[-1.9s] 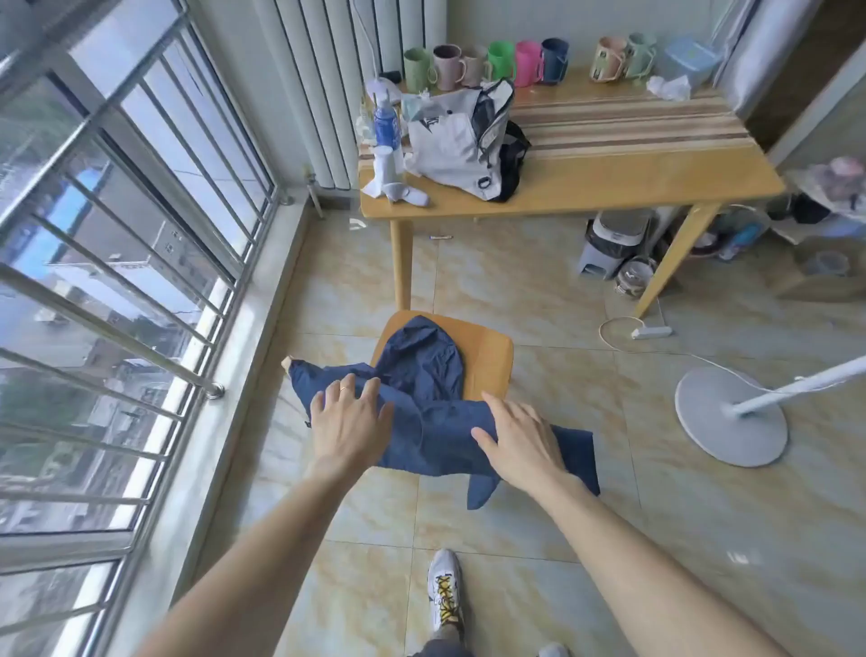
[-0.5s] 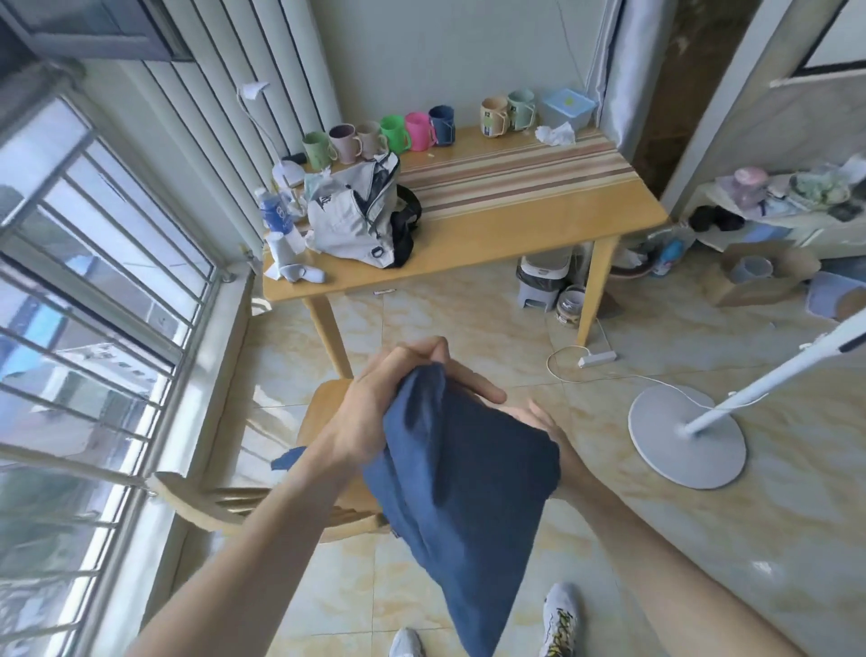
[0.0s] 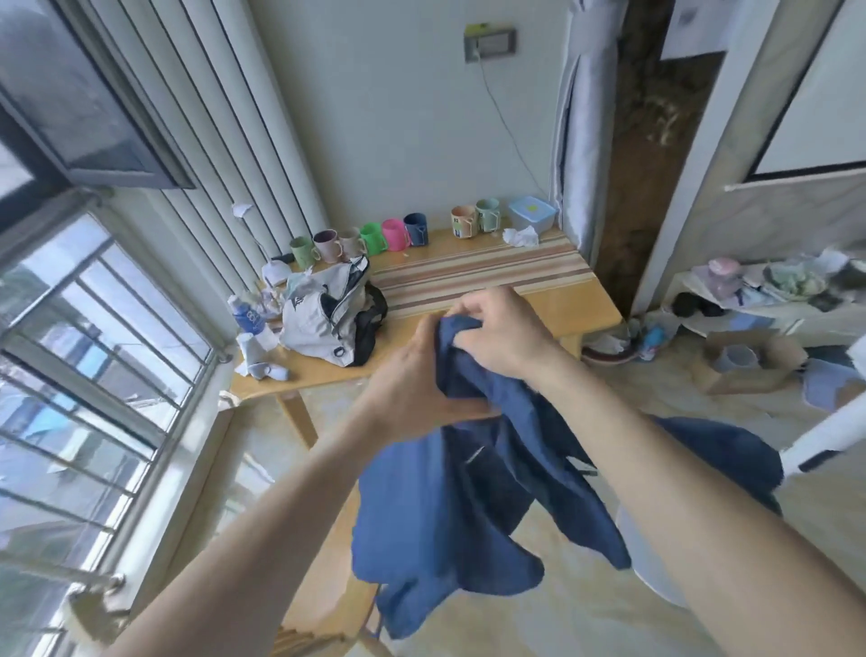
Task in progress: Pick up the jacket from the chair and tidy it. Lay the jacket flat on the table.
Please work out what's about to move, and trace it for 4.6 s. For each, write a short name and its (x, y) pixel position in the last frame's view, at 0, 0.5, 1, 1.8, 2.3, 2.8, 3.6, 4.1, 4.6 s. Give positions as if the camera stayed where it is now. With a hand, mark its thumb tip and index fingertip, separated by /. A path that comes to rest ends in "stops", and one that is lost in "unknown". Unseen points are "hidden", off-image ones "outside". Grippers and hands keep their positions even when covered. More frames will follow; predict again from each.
navy blue hooded jacket: (460, 494) (482, 242) (514, 190) (460, 208) (442, 240) (455, 281) (473, 267) (477, 288) (476, 286)
left hand: (495, 402)/(461, 331) (444, 152)/(466, 154) (411, 179)/(421, 172) (358, 212)/(355, 214) (348, 245)/(351, 246) (384, 263)/(381, 255) (414, 261)/(413, 254) (430, 341)/(416, 334) (424, 313)/(406, 329)
right hand: (463, 332)/(457, 341) (533, 295)/(541, 236) (613, 73)/(595, 65) (480, 67)/(477, 63) (450, 160)/(446, 153) (496, 266)/(509, 258) (532, 243)/(535, 233) (546, 330)/(554, 320) (437, 307)/(450, 306)

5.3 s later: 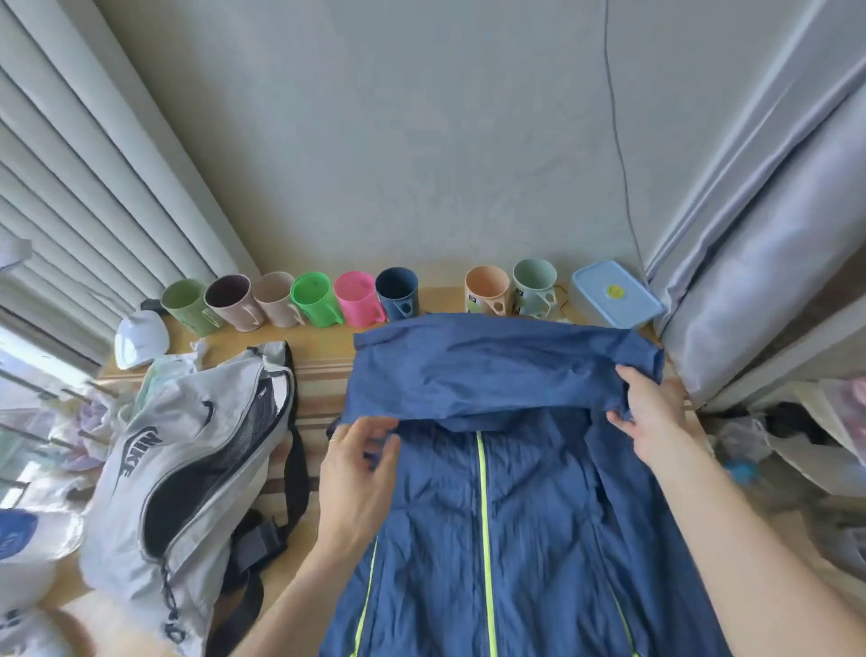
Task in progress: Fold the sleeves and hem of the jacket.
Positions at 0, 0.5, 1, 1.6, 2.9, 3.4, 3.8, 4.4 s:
navy blue hooded jacket: (494, 481) (491, 467) (482, 482) (492, 464) (479, 460) (480, 471) (479, 502) (481, 513)
left hand: (391, 440)/(398, 426) (481, 391)/(470, 358) (586, 442)/(589, 407) (648, 436)/(654, 413) (348, 372)/(339, 363) (417, 407)/(415, 377) (396, 558)/(396, 508) outside/(319, 653)
right hand: (614, 368)/(621, 371) (629, 386)/(643, 383) (678, 526)/(692, 520) (794, 454)/(779, 458) (559, 414)/(562, 384) (527, 414)/(532, 380) (540, 589)/(547, 533) outside

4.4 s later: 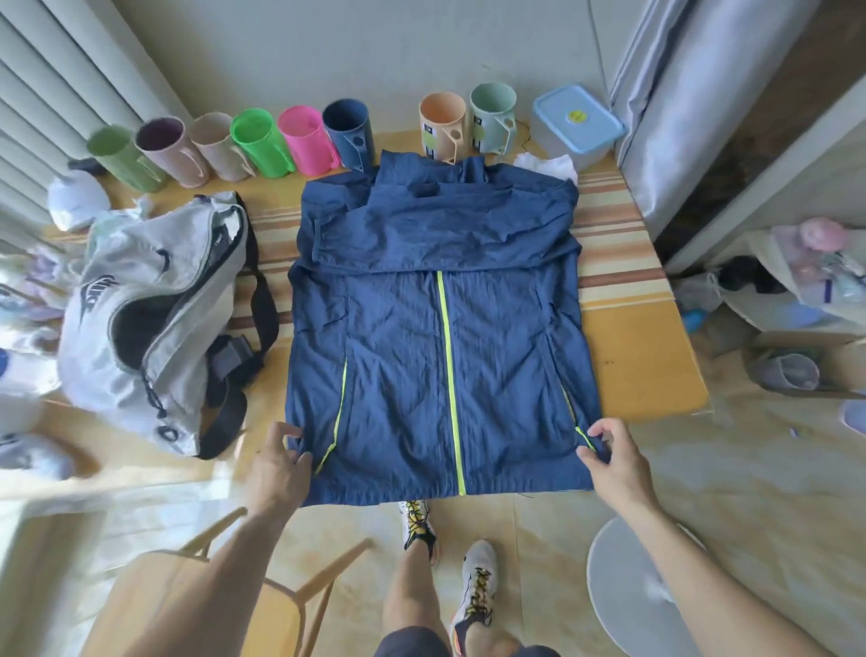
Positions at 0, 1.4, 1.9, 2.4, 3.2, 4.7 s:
navy blue hooded jacket: (444, 332) (437, 257) (437, 263) (447, 251) (529, 226) (509, 219)
left hand: (306, 459)/(300, 440) (300, 187)/(302, 203) (420, 231)/(423, 202) (341, 277)/(297, 274) (574, 233)/(560, 235) (463, 240)/(463, 267)
right hand: (583, 450)/(591, 439) (570, 172)/(572, 188) (450, 227)/(454, 198) (410, 273)/(419, 242) (591, 249)/(596, 259) (528, 180)/(534, 171)

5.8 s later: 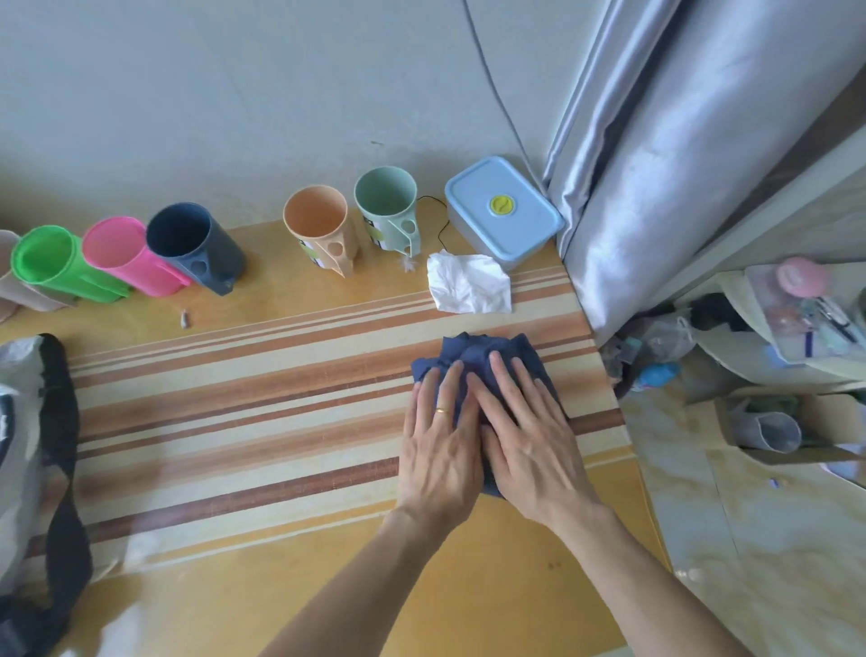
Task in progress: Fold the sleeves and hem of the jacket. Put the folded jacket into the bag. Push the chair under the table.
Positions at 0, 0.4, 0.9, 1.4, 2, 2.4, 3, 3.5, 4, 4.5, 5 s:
navy blue hooded jacket: (484, 400) (480, 414) (268, 461) outside outside outside hidden hidden hidden hidden hidden
light grey Nike bag: (20, 461) (20, 461) (20, 461) outside outside outside outside outside outside stops
left hand: (474, 425)/(471, 380) (459, 426)/(438, 383) (268, 469)/(239, 423) outside outside outside outside outside outside outside unknown
right hand: (491, 420)/(481, 373) (499, 421)/(501, 374) (300, 458)/(310, 379) outside outside outside outside outside outside outside unknown

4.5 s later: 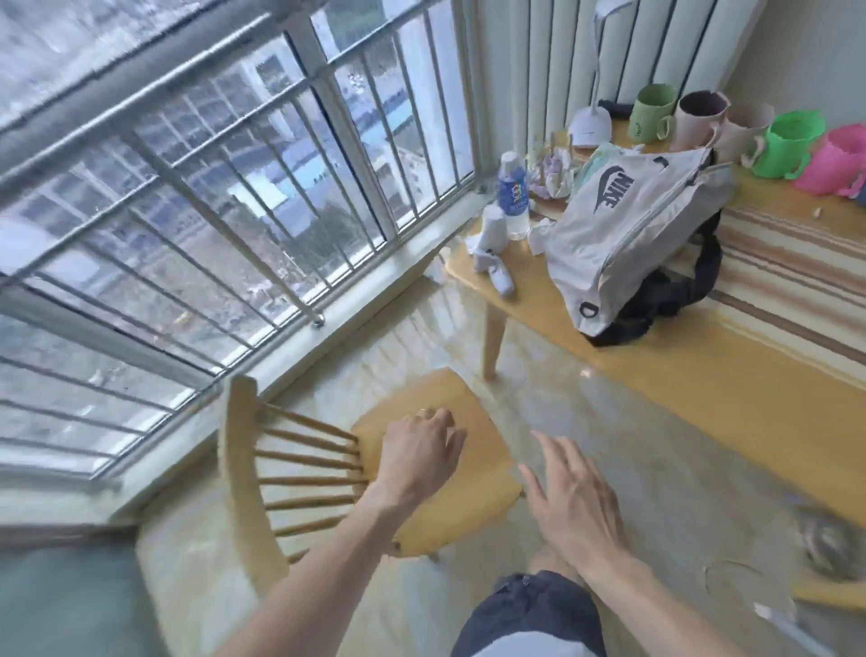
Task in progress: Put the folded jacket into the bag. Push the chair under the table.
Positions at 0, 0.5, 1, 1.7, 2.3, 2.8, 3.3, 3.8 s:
wooden chair: (386, 474) (386, 474) (423, 480) (415, 480) (433, 472) (526, 474) (609, 457) (619, 477)
left hand: (464, 421)/(451, 423) (225, 467)/(222, 448) (218, 438)/(232, 418) (213, 446)/(232, 445) (247, 460)/(259, 450) (425, 488)/(422, 475) (593, 422)/(592, 410) (620, 394)/(602, 377)
right hand: (522, 469)/(533, 437) (224, 599)/(293, 527) (201, 496)/(243, 489) (263, 562)/(277, 597) (313, 580)/(326, 585) (558, 649)/(570, 639) (758, 532)/(796, 551) (768, 474)/(798, 482)

